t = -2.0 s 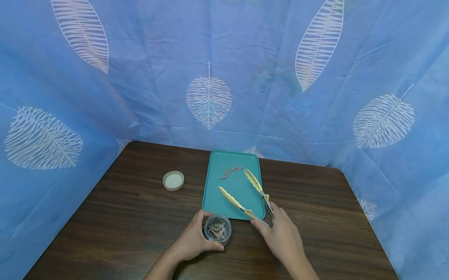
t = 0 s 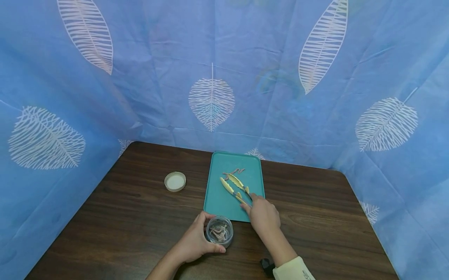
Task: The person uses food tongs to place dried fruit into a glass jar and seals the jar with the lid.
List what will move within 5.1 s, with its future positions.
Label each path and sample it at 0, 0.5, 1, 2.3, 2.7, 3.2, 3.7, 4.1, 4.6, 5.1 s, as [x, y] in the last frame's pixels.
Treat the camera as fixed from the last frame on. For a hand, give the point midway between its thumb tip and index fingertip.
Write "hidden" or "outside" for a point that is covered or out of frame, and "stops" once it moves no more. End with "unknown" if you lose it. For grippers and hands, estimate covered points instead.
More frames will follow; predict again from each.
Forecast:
yellow-tipped metal food tongs: [243, 194] [244, 194] [248, 199] [253, 220] [254, 227] [256, 241] [252, 250] [253, 248] [257, 242] [257, 241]
curved dried fruit strip: [227, 178] [228, 178] [229, 181] [231, 195] [230, 201] [230, 212] [225, 223] [224, 226] hidden hidden
right hand: [252, 200] [254, 200] [257, 205] [265, 228] [266, 238] [269, 252] [266, 259] [268, 258] [269, 254] [266, 251]

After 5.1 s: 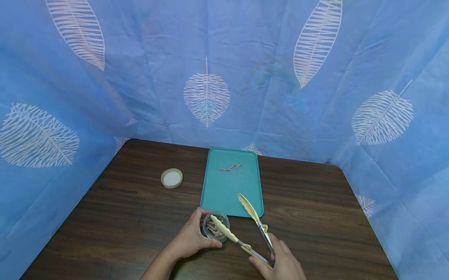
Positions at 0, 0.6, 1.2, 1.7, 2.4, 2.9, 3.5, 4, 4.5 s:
yellow-tipped metal food tongs: [253, 236] [251, 227] [253, 214] [249, 202] [245, 188] stops
right hand: [263, 246] [262, 237] [262, 222] [259, 208] [254, 194] [253, 192] [253, 193] [254, 192] [256, 195]

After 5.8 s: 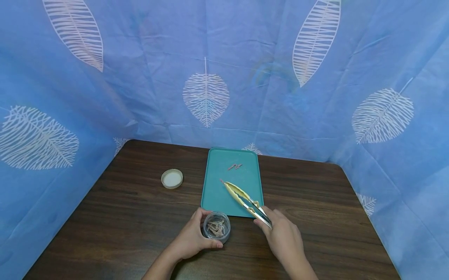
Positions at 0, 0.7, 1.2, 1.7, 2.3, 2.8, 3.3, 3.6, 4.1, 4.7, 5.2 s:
yellow-tipped metal food tongs: [251, 206] [249, 221] [254, 236] [252, 239] [256, 234] [258, 233] [259, 225] [260, 218] [257, 203] [253, 186] [249, 183]
long thin dried fruit strip: [223, 181] [220, 195] [218, 208] [219, 223] hidden hidden hidden hidden hidden hidden hidden
right hand: [262, 215] [264, 234] [266, 248] [267, 251] [272, 245] [269, 244] [269, 235] [267, 226] [264, 209] [264, 192] [260, 189]

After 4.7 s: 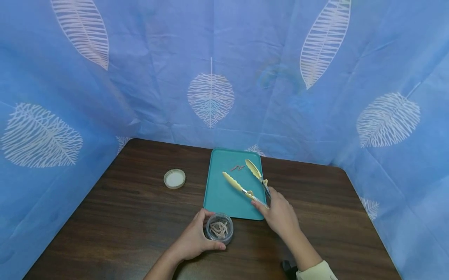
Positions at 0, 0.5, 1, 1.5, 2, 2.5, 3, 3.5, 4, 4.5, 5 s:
right hand: [267, 194] [263, 190] [262, 188] [262, 187] [263, 186] [266, 191] [266, 197] [266, 192] [262, 188] stops

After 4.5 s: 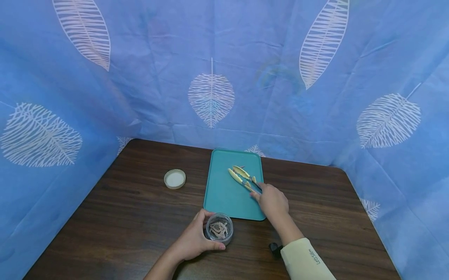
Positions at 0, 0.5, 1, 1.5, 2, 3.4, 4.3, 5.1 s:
yellow-tipped metal food tongs: [250, 183] [249, 184] [248, 190] [250, 204] [248, 218] [251, 234] [275, 208] [266, 185]
thin dried fruit strip: [234, 170] [232, 170] [230, 175] [228, 183] [223, 196] hidden hidden hidden
right hand: [260, 189] [259, 190] [260, 196] [261, 211] [261, 228] [265, 244] [287, 220] [277, 192]

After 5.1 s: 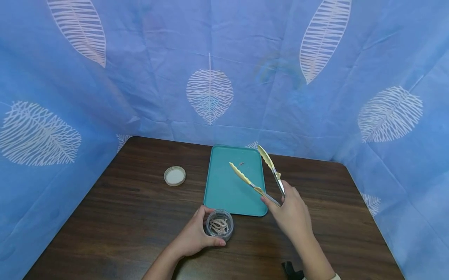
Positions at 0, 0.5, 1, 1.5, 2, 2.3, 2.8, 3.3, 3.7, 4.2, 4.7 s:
yellow-tipped metal food tongs: [267, 182] [258, 181] [258, 177] [257, 177] [258, 177] [259, 178] [260, 179] [260, 185] [258, 195] [256, 205] [255, 214]
right hand: [277, 189] [268, 187] [267, 183] [266, 183] [267, 183] [269, 184] [270, 187] [271, 193] [268, 203] [266, 214] [267, 222]

